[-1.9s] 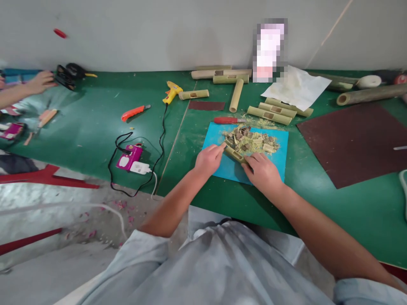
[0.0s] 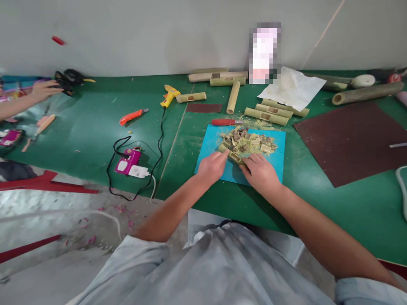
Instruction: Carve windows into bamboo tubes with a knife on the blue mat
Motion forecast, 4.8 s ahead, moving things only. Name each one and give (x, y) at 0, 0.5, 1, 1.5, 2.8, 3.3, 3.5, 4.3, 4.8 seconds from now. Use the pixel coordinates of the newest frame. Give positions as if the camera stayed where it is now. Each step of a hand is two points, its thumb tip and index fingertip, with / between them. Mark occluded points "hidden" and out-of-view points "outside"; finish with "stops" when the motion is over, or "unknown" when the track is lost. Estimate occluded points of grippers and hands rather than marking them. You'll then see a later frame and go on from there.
small folded sandpaper piece: hidden hidden hidden hidden hidden (211, 125) (218, 128) (216, 150) (209, 150)
left hand: (214, 156)/(216, 149) (211, 153)/(213, 147) (215, 160)/(217, 155) (215, 159)/(218, 153) (214, 162)/(219, 155) (208, 118)/(213, 114) (215, 123)/(220, 118) (214, 147)/(220, 143) (209, 146)/(217, 142)

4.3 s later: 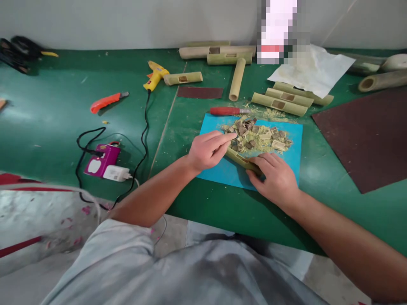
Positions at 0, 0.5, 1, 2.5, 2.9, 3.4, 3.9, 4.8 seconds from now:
small folded sandpaper piece: (219, 147) (211, 148) (212, 150) (216, 150) (239, 159) (235, 153) (234, 154) (232, 148)
left hand: (216, 143)/(224, 138) (211, 143)/(220, 137) (214, 145)/(222, 141) (216, 145)/(221, 143) (227, 161)/(231, 156) (224, 158)/(228, 154) (223, 158)/(228, 152) (226, 161)/(231, 156)

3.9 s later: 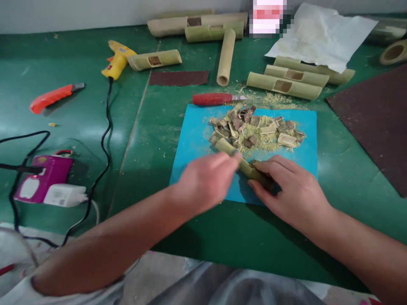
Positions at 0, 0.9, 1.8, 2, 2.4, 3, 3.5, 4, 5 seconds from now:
small folded sandpaper piece: (234, 154) (231, 147) (222, 149) (233, 153) (224, 140) (237, 153) hidden hidden (248, 170)
left hand: (220, 161)/(225, 153) (224, 166)/(231, 158) (215, 151)/(218, 144) (220, 157)/(223, 150) (213, 149)/(217, 141) (219, 157)/(225, 148) (219, 158)/(224, 148) (221, 162)/(226, 152) (222, 168)/(230, 157)
right hand: (241, 178)/(243, 173) (242, 177)/(241, 173) (242, 177)/(242, 170) (243, 177)/(242, 170) (247, 175)/(247, 168) (243, 176)/(249, 178) stops

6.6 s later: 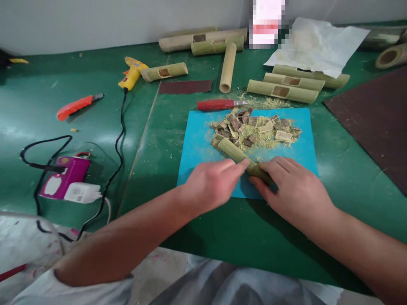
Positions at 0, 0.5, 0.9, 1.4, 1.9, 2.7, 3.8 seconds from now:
small folded sandpaper piece: hidden hidden hidden (247, 166) (239, 157) (227, 143) hidden

